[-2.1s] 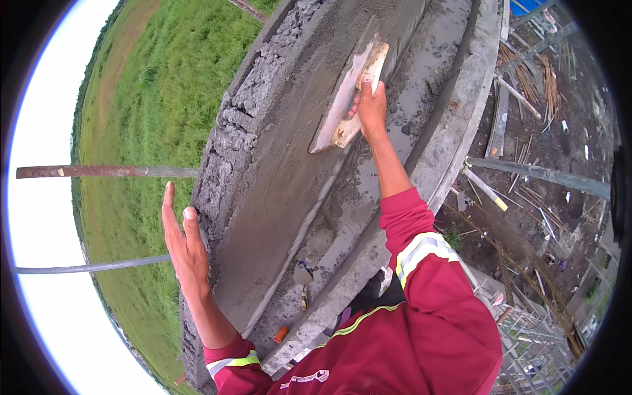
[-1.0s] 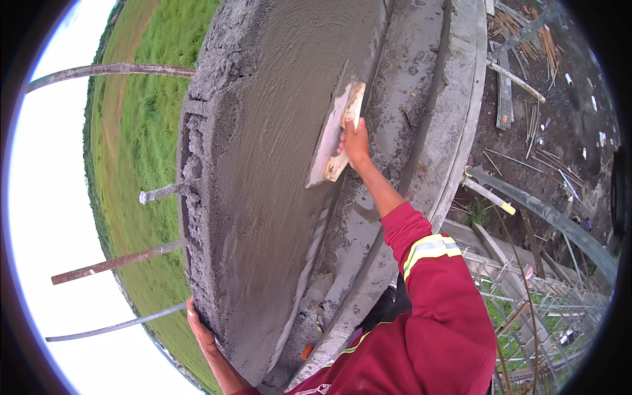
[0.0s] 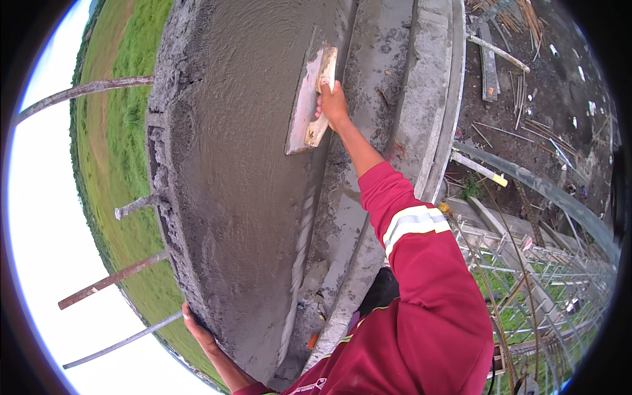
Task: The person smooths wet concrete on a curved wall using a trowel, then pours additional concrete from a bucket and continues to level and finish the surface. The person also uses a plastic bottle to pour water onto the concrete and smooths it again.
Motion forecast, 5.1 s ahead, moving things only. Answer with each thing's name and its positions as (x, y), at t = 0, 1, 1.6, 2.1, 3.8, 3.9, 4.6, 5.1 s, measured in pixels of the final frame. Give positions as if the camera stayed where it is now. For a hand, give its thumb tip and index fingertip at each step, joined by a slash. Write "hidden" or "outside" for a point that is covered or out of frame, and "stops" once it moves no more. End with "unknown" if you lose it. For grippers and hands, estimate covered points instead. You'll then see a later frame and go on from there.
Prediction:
wooden-handled plastering float: (311, 97) (244, 170) (248, 246) (265, 285) (279, 263) (274, 278) (263, 222) (243, 231)
left hand: (183, 315)/(190, 298) (177, 309)/(178, 290) (184, 307)/(187, 282) (186, 311)/(184, 284) (201, 354)/(206, 334) stops
right hand: (321, 82)/(322, 87) (255, 161)/(263, 155) (253, 261)/(255, 250) (270, 294)/(271, 286) (287, 253)/(286, 249) (283, 268)/(283, 263) (261, 228)/(264, 215) (253, 237)/(256, 221)

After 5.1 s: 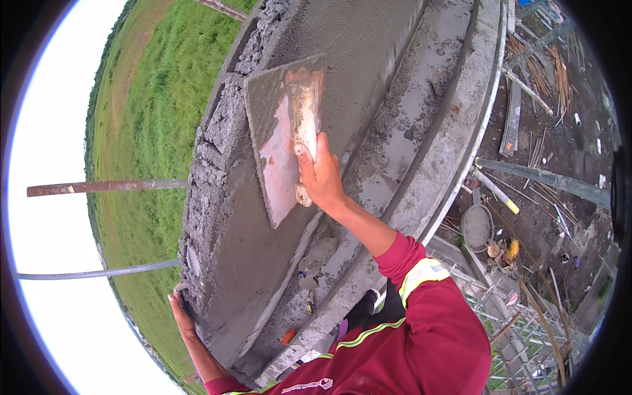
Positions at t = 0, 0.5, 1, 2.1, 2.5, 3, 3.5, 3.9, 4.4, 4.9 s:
wooden-handled plastering float: (288, 138) (332, 174) (355, 135) (354, 238) stops
long cement-stained straightedge plank: (482, 133) (482, 133) (482, 133) (482, 133) (482, 133) (482, 133) (482, 133) (482, 133) (428, 239) (428, 241)
left hand: (166, 296)/(179, 284) (165, 296)/(177, 285) (165, 295)/(176, 283) (165, 280)/(171, 263) (161, 280)/(166, 264) (159, 274)/(169, 257) (156, 279)/(156, 264) (150, 284)/(147, 272) unknown
right hand: (308, 133)/(313, 124) (344, 158)/(342, 162) (366, 124)/(367, 127) (416, 260)/(412, 263) (450, 292)/(446, 294) (436, 330)/(450, 326) (443, 338)/(448, 335) (434, 335)/(448, 326) (418, 241)/(429, 243) (420, 245)/(421, 241)

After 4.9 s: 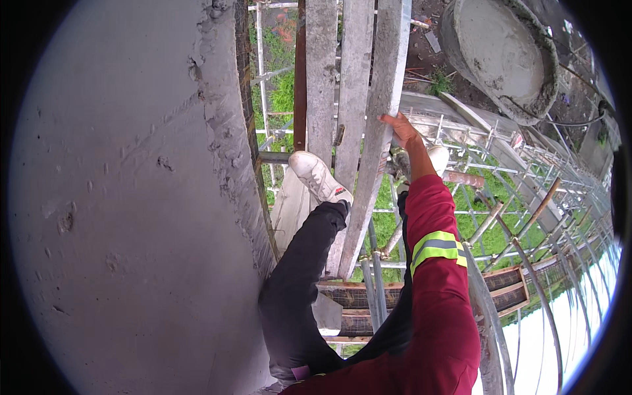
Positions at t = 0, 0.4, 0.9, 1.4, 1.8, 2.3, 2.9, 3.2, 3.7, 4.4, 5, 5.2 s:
cement-crusted bucket with wire handle: (499, 54) (499, 54) (499, 54) (499, 54) (499, 54) (431, 69) (389, 181) (455, 187) (445, 174) (506, 118) hidden hidden
long cement-stained straightedge plank: (383, 109) (381, 128) (380, 103) outside stops
right hand: (378, 118)/(377, 109) (379, 117)/(375, 110) (377, 120)/(375, 114) (383, 111)/(409, 105) (532, 77)/(525, 82) (501, 100)/(482, 113) (406, 283)/(414, 263) (478, 333)/(478, 343) (491, 310)/(500, 292) unknown

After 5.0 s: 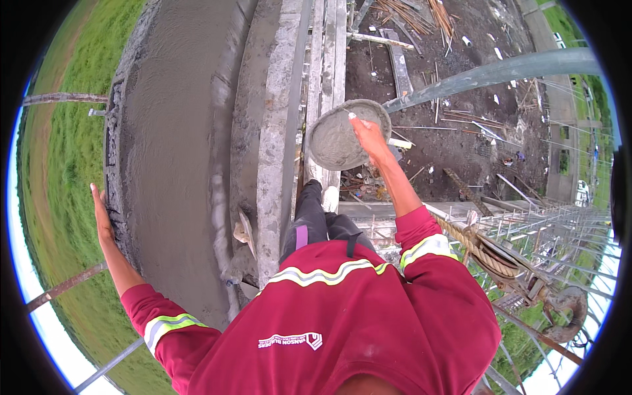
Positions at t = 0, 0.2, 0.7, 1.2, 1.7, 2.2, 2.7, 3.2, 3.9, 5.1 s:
cement-crusted bucket with wire handle: (347, 135) (349, 112) (346, 66) (352, 18) outside outside outside outside outside hidden
left hand: (91, 187)/(102, 190) (91, 196)/(106, 200) (97, 32)/(98, 39) (134, 18)/(130, 40) outside outside outside outside unknown
right hand: (351, 116)/(354, 133) (352, 96)/(353, 111) (364, 43)/(369, 56) (357, 9)/(361, 19) outside outside outside outside outside unknown

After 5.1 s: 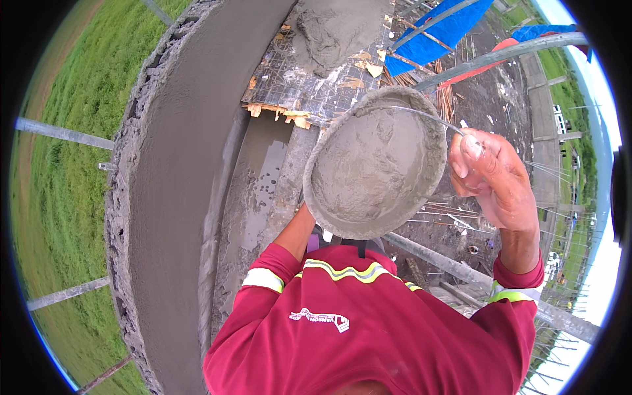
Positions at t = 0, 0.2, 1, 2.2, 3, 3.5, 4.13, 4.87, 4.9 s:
cement-crusted bucket with wire handle: (375, 163) (358, 144) (306, 58) (331, 29) (341, 24) (346, 21) (326, 69) (307, 96) (303, 101)
left hand: (330, 169)/(341, 170) (326, 154)/(340, 152) (270, 73)/(282, 70) (312, 10)/(284, 8) outside outside (286, 75)/(277, 72) (100, 287)/(112, 276) (101, 286)/(112, 275)
right hand: (471, 136)/(466, 175) (490, 37)/(468, 84) (329, 32)/(333, 34) (369, 24)/(365, 21) (388, 23)/(382, 17) (390, 27)/(382, 23) (367, 56)/(362, 57) (337, 23)/(327, 33) (337, 24)/(326, 35)

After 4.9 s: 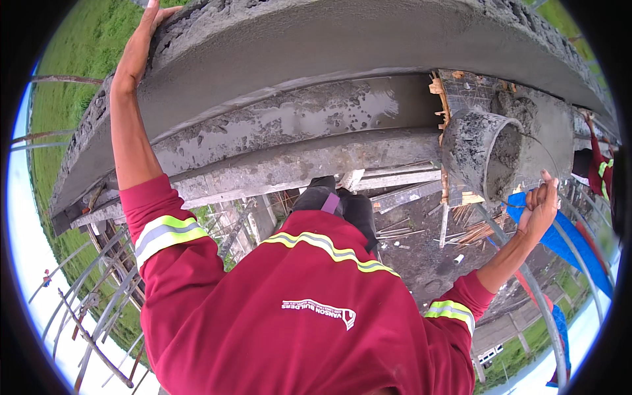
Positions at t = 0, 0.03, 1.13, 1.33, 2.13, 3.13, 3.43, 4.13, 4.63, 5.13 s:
cement-crusted bucket with wire handle: (484, 155) (479, 153) (176, 220) (162, 223) (146, 282) (135, 257) (118, 246) (118, 243) (118, 245) (112, 235)
left hand: (153, 9)/(176, 13) (154, 10)/(177, 13) (134, 2)/(161, 18) (143, 222)/(173, 207) (129, 301)/(135, 298) (130, 276)/(134, 276) (115, 264)/(117, 264) (117, 254)/(119, 253) stops
right hand: (555, 178)/(543, 166) (554, 180)/(542, 167) (187, 227)/(178, 196) (150, 202)/(154, 189) (157, 10)/outside (58, 163)/(63, 147) (62, 156)/(68, 139) (61, 156)/(67, 138) (56, 195)/(57, 183) (113, 243)/(118, 243)

